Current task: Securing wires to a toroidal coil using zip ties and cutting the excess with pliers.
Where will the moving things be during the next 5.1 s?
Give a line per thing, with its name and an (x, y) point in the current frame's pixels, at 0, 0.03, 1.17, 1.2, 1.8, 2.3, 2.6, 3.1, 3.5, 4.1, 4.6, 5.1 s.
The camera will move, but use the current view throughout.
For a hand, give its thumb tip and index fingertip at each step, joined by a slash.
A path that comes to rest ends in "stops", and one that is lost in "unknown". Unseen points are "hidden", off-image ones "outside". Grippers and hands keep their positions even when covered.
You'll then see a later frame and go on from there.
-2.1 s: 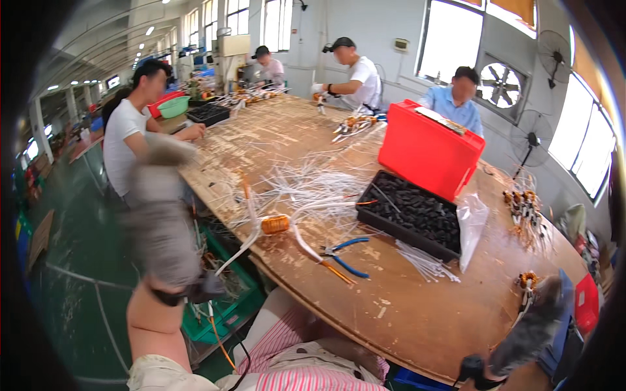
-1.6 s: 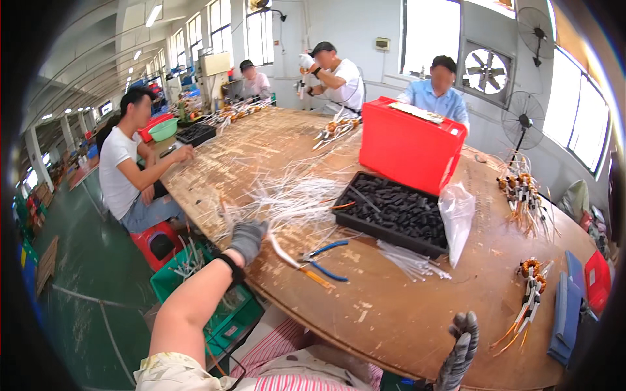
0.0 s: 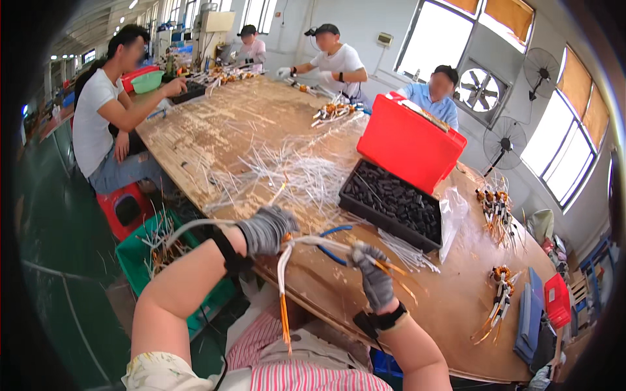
copper toroidal coil with white-sleeved leads: (285, 236) (287, 236) (272, 223) (270, 223) (280, 217) (272, 218) stops
left hand: (284, 246)/(295, 230) (286, 246)/(298, 227) (326, 222)/(325, 219) (325, 221)/(325, 219) (326, 234)/(321, 227) (324, 229)/(319, 222) (324, 231)/(320, 224) (324, 233)/(320, 226) (322, 233)/(318, 228) (321, 229)/(320, 227) stops
right hand: (357, 258)/(356, 249) (358, 256)/(357, 248) (467, 270)/(457, 265) (462, 271)/(452, 266) (423, 219)/(410, 225) (435, 210)/(429, 212) (414, 214)/(425, 194) (420, 219)/(419, 211) (435, 205)/(431, 209) (441, 245)/(438, 237) (435, 259)/(427, 255) (439, 252)/(429, 249)

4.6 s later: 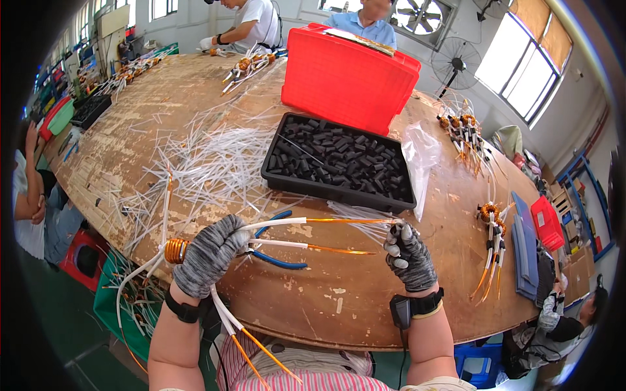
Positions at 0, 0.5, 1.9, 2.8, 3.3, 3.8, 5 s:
short black sleeve: (396, 229) (399, 224) (321, 219) (252, 227) (246, 225) stops
left hand: (242, 235)/(246, 238) (242, 236)/(245, 237) (252, 242)/(249, 232) (247, 243)/(253, 213) (252, 239)/(251, 223) stops
right hand: (409, 229)/(397, 225) (413, 221)/(399, 218) (326, 220)/(320, 211) (256, 228)/(258, 224) (332, 249)/(320, 257) (356, 270)/(342, 261) (312, 238)/(299, 234)

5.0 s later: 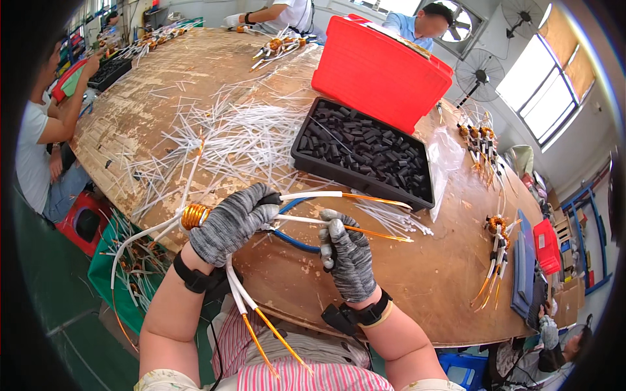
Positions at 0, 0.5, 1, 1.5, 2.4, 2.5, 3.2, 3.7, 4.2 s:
short black sleeve: hidden hidden hidden (411, 239) (403, 242) (397, 240) (344, 217) (334, 213) (289, 213)
right hand: (340, 222)/(326, 217) (410, 230)/(392, 226) (428, 238)/(417, 233) (423, 242)/(409, 238) (414, 242)/(403, 237) (405, 241)/(395, 235) (351, 224)/(347, 210) (336, 213)/(335, 205) (286, 219)/(287, 209)

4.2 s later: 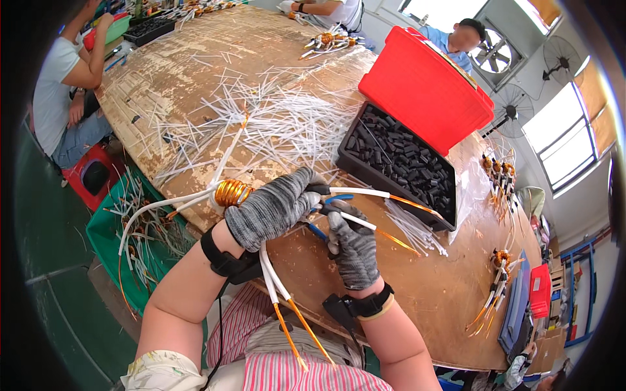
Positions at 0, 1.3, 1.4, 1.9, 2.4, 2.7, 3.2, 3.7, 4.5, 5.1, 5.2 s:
copper toroidal coil with white-sleeved leads: (233, 194) (240, 200) (240, 203) (246, 201) (238, 209) stops
short black sleeve: (319, 190) (322, 215) (321, 219) (327, 220) (324, 208) stops
short black sleeve: (330, 210) (319, 224) (318, 228) (322, 229) (320, 217) stops
left hand: (315, 199)/(321, 187) (270, 271)/(286, 258) (283, 272)/(297, 260) (291, 278)/(305, 267) (305, 262)/(305, 256) (304, 259)/(304, 252) (297, 267)/(299, 259) stops
right hand: (327, 215)/(327, 205) (357, 223)/(343, 221) (358, 232)/(344, 229) (354, 250)/(339, 245) (342, 281)/(329, 267) (392, 298)/(367, 302) (391, 274)/(371, 252) (455, 249)/(437, 245) (430, 265)/(418, 252) (443, 261)/(432, 246) (445, 262)/(433, 246)

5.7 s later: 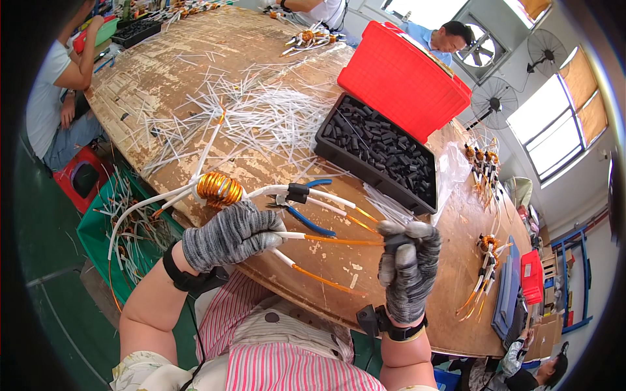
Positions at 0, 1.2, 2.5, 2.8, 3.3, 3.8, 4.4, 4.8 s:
copper toroidal coil with white-sleeved leads: (219, 189) (202, 187) (207, 185) (206, 184) (204, 184) (206, 185) stops
short black sleeve: (299, 189) (292, 171) (290, 171) (290, 172) (289, 170) (289, 173) (289, 177) (286, 173)
short black sleeve: (296, 197) (290, 179) (288, 179) (289, 180) (288, 179) (288, 181) (288, 185) (284, 181)
short black sleeve: (394, 241) (273, 229) (256, 230) (252, 230) (248, 229) (252, 227) hidden hidden
left hand: (279, 243)/(280, 237) (247, 222)/(255, 215) (251, 234)/(255, 222) (248, 236)/(253, 220) (249, 235)/(254, 220) (251, 232)/(262, 212) (283, 239)/(293, 222) (281, 232)/(292, 215)
right hand: (409, 248)/(413, 223) (278, 242)/(279, 221) (300, 241)/(296, 228) (296, 248)/(295, 230) (304, 247)/(300, 233) (306, 247)/(301, 233) (365, 216)/(345, 218) (416, 211)/(406, 211)

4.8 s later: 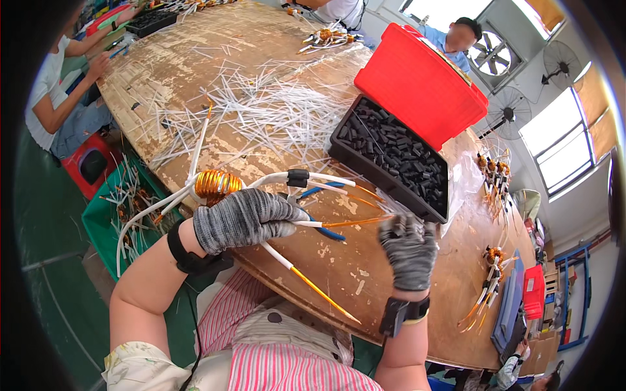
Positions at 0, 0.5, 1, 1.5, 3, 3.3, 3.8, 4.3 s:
short black sleeve: hidden (388, 221) (396, 216) (399, 213) (376, 224) (330, 229) (320, 226) (309, 224)
left hand: (290, 235)/(302, 218) (288, 236)/(302, 217) (289, 236)/(302, 218) (290, 236)/(301, 218) (289, 235)/(302, 217) (287, 237)/(299, 220) (266, 228)/(271, 218) (267, 232)/(271, 221)
right hand: (427, 220)/(418, 220) (402, 226)/(391, 216) (410, 216)/(393, 208) (415, 212)/(398, 202) (392, 220)/(378, 207) (340, 231)/(334, 212) (318, 238)/(323, 219) (305, 236)/(311, 216)

